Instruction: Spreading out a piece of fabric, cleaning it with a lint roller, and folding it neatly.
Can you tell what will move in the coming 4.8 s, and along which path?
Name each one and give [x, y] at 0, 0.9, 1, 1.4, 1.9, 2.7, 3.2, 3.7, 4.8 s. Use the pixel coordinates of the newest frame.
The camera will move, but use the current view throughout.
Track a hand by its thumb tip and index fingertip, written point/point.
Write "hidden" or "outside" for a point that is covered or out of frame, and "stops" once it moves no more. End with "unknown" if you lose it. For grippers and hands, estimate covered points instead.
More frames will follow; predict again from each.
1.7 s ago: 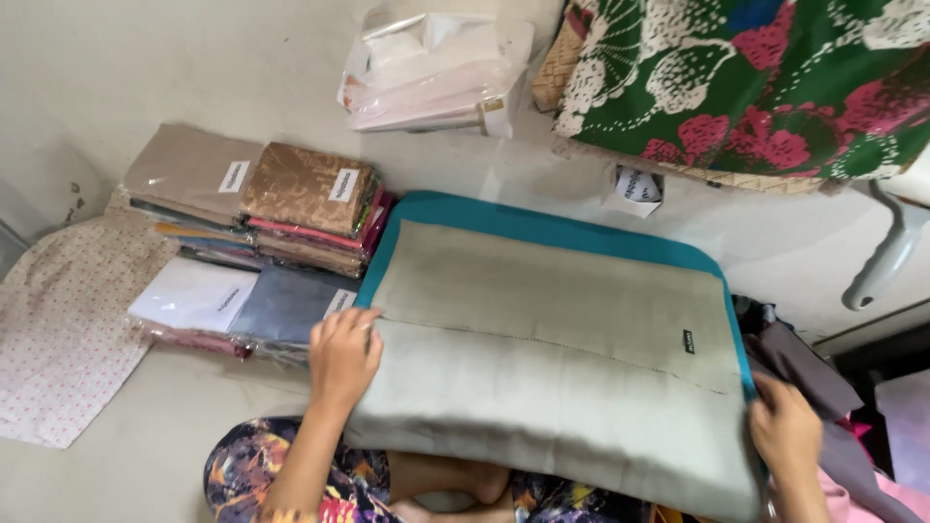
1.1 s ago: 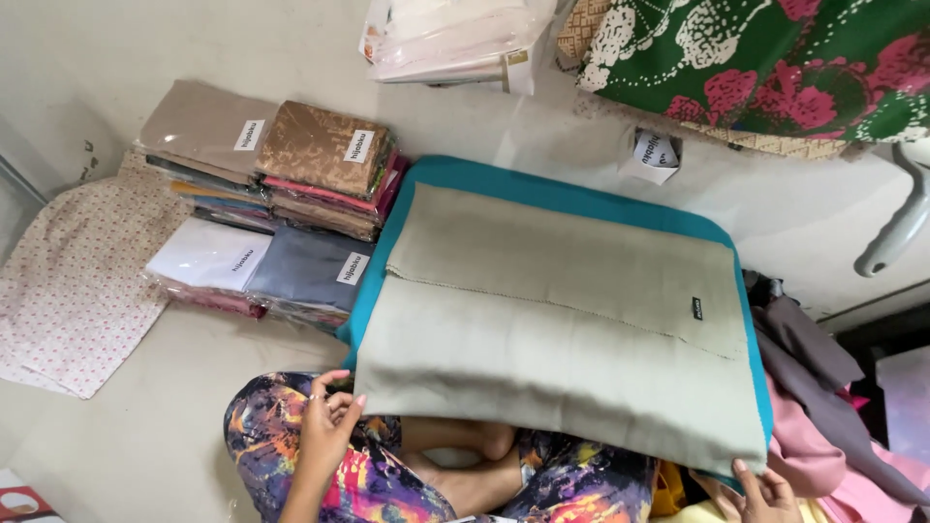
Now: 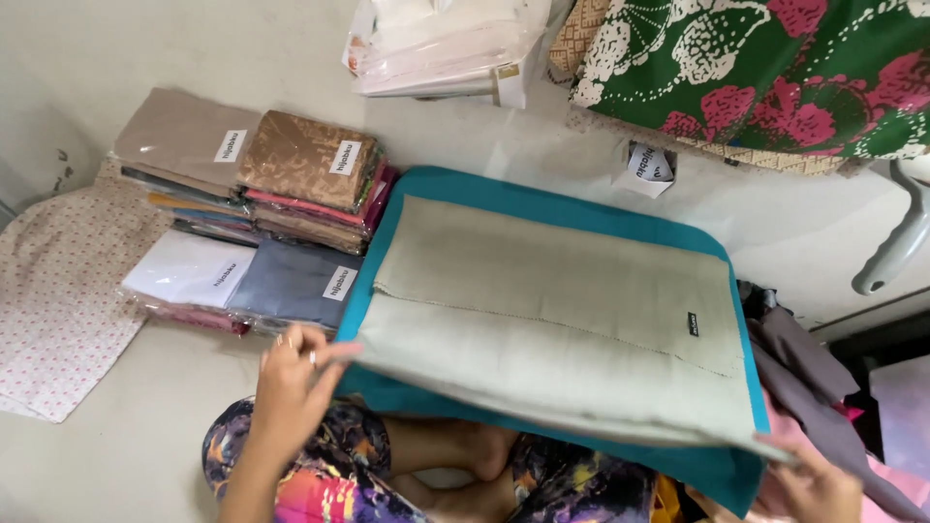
sage green fabric: [559, 323] [557, 280] [559, 280] [554, 330] [567, 342] [563, 344] [558, 345] [553, 348] [559, 290]
left hand: [345, 364]/[360, 348] [403, 195]/[401, 194] [403, 199]/[405, 196] [356, 350]/[367, 362] [417, 318]/[433, 300] [393, 297]/[401, 291] [360, 409]/[339, 390] [339, 451]/[358, 420] [405, 201]/[400, 210]
right hand: [778, 471]/[766, 439] [709, 266]/[713, 276] [732, 276]/[732, 277] [811, 470]/[798, 459] [692, 389]/[688, 356] [745, 374]/[730, 345] [749, 474]/[766, 462] [758, 508]/[755, 484] [715, 270]/[720, 284]

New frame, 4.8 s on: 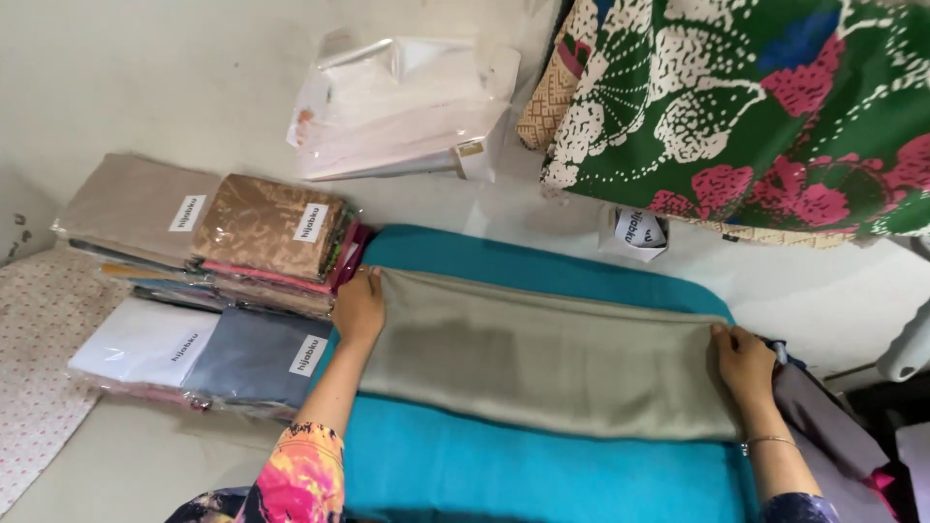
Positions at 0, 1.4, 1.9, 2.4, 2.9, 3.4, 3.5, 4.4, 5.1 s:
lint roller with gray handle: [915, 338] [915, 338] [915, 338] [915, 338] [915, 338] [915, 338] [915, 338] [488, 388] [434, 375]
left hand: [376, 271]/[372, 279] [359, 281]/[356, 278] [374, 272]/[378, 264] [407, 280]/[403, 268] [485, 331]/[480, 297] [394, 297]/[396, 275] [380, 290]/[383, 273] [386, 281]/[379, 274] [375, 272]/[377, 256]
right hand: [718, 328]/[725, 341] [778, 392]/[772, 395] [721, 325]/[721, 333] [713, 323]/[734, 310] [591, 358]/[595, 320] outside/[916, 348] outside [547, 434]/[540, 382] [487, 418]/[484, 366]

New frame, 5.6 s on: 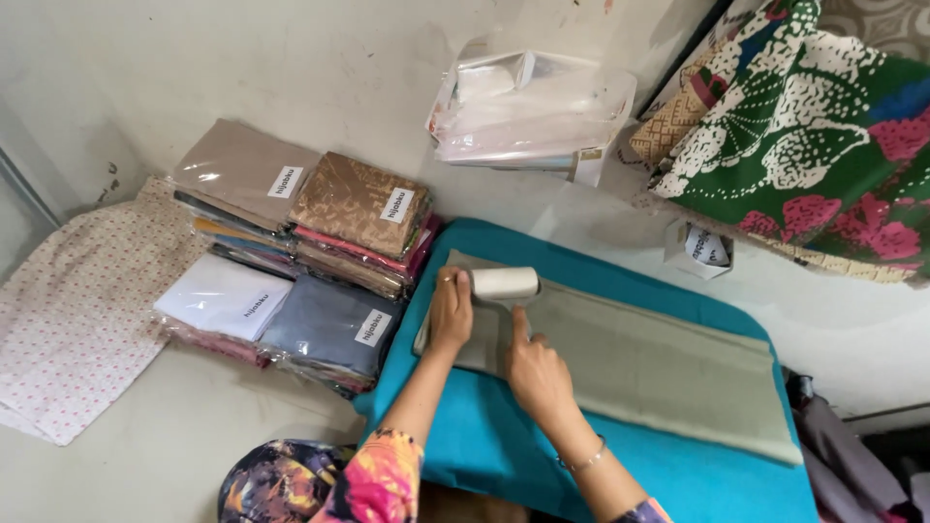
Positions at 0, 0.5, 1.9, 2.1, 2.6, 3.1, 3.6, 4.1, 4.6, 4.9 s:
lint roller with gray handle: [511, 301] [581, 320] [750, 374] [754, 384] [659, 383] [499, 319] [677, 350] [746, 370] [757, 433] [745, 354]
left hand: [458, 275]/[465, 277] [500, 306]/[486, 275] [503, 308]/[485, 274] [501, 306]/[484, 273] [466, 282]/[469, 262] [450, 279]/[459, 257] [505, 319]/[492, 283] stops
right hand: [516, 353]/[521, 312] [579, 360]/[594, 328] [743, 408]/[759, 384] [745, 414]/[757, 398] [674, 440]/[684, 385] [505, 367]/[512, 324] [667, 392]/[679, 362] [735, 408]/[746, 382] [754, 476]/[770, 441] [742, 386]/[751, 365]

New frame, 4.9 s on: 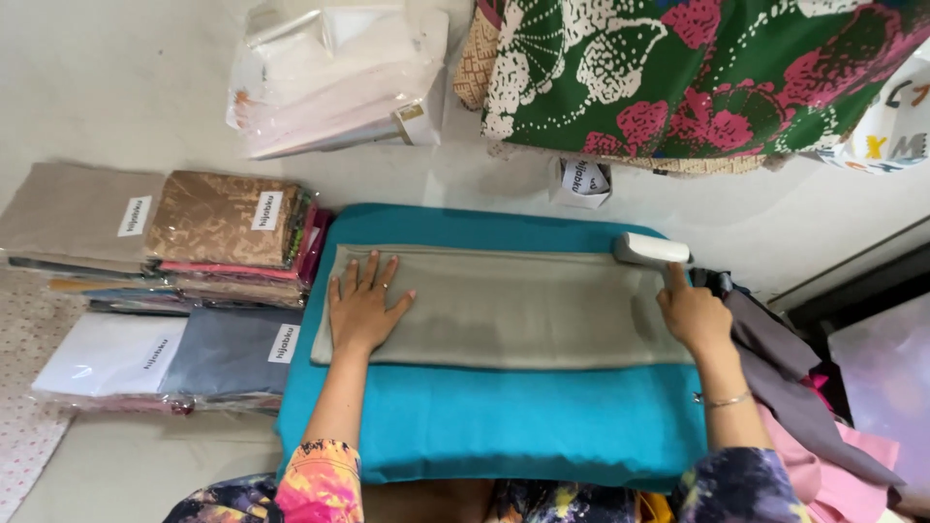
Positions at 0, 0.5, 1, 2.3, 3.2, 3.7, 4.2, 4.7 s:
sage green fabric: [506, 308] [506, 308] [506, 308] [506, 308] [509, 309] [509, 316] [513, 315] [536, 319]
lint roller with gray handle: [666, 263] [567, 286] [661, 291] [865, 183] stops
left hand: [414, 292]/[393, 259] [414, 291]/[393, 258] [414, 296]/[392, 256] [381, 266]/[376, 242] [358, 255]/[358, 254] [354, 263]/[356, 260] [340, 270]/[339, 257] [288, 253]/[307, 217]
right hand: [666, 295]/[673, 272] [573, 334]/[577, 297] [653, 331]/[666, 294] [813, 230]/[870, 210] [651, 264]/[654, 259] [642, 275]/[647, 264] [684, 287]/[682, 280] [796, 305]/[802, 295]

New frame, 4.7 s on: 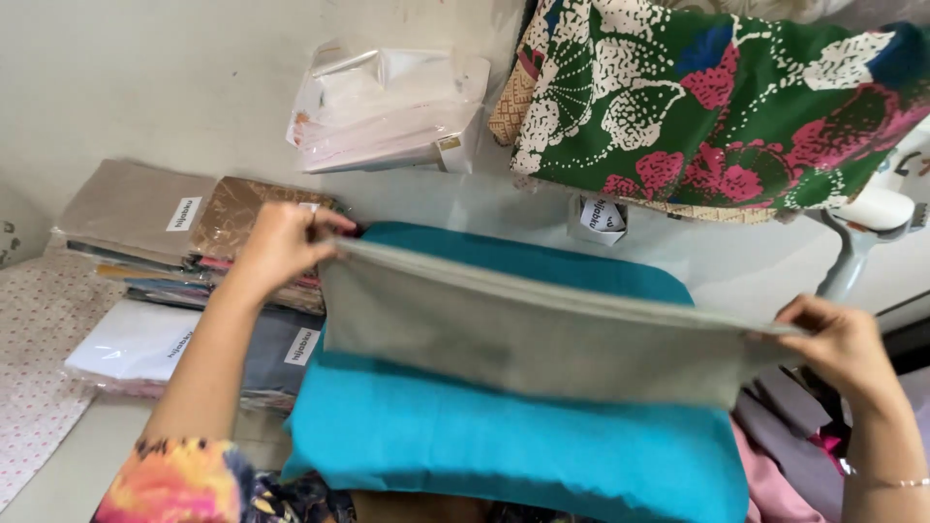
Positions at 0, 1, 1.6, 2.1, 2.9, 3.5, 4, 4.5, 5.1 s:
sage green fabric: [538, 331] [521, 373] [506, 370] stops
lint roller with gray handle: [859, 240] [859, 240] [859, 240] [859, 240] [389, 323] [453, 323] [526, 328] [595, 365] [665, 370]
left hand: [329, 254]/[349, 225] [376, 409]/[352, 403] [396, 347]/[380, 315] [390, 344]/[369, 308] [347, 331]/[331, 296] [394, 342]/[377, 313] [406, 356]/[370, 312] stops
right hand: [774, 343]/[779, 334] [713, 436]/[695, 420] [579, 357]/[595, 333] [807, 283]/[858, 265] [400, 373]/[395, 332] [455, 368]/[458, 330] [525, 372]/[533, 333] [588, 406]/[603, 374] [657, 413]/[674, 379]

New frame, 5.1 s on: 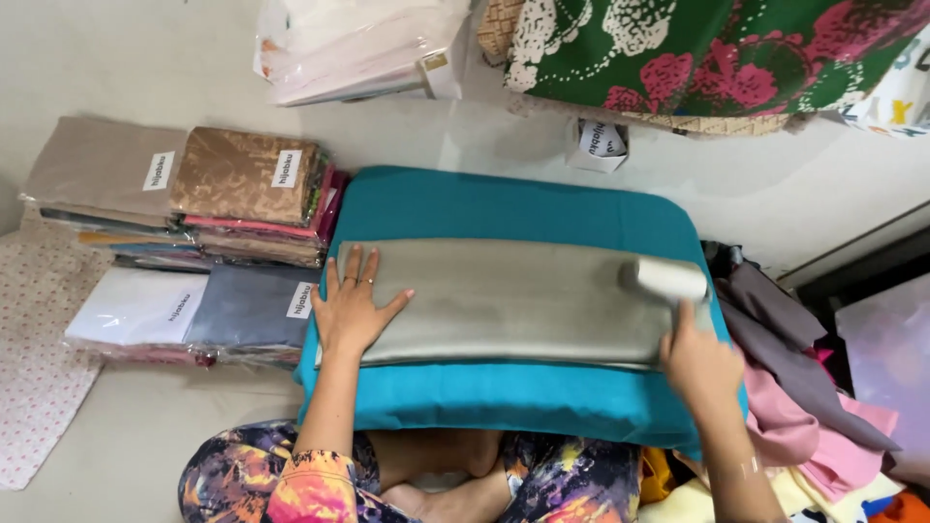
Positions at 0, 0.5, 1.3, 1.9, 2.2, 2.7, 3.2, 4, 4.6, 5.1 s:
lint roller with gray handle: [679, 298] [698, 369] [695, 336] [646, 380] [728, 368] [707, 285] [714, 311] [601, 312] [483, 315] [394, 319]
left hand: [412, 296]/[370, 252] [413, 297]/[373, 254] [440, 308]/[418, 266] [479, 337]/[453, 290] [483, 340]/[454, 289] [485, 344]/[455, 290] [487, 346]/[453, 290] [486, 351]/[456, 294] [392, 305]/[380, 276] [324, 312]/[324, 266]
right hand: [671, 340]/[690, 306] [695, 417]/[713, 377] [711, 399]/[713, 354] [685, 439]/[672, 384] [740, 421]/[748, 375] [703, 320]/[713, 292] [707, 348]/[722, 315] [608, 338]/[611, 312] [497, 357]/[499, 307] [410, 360]/[407, 314]

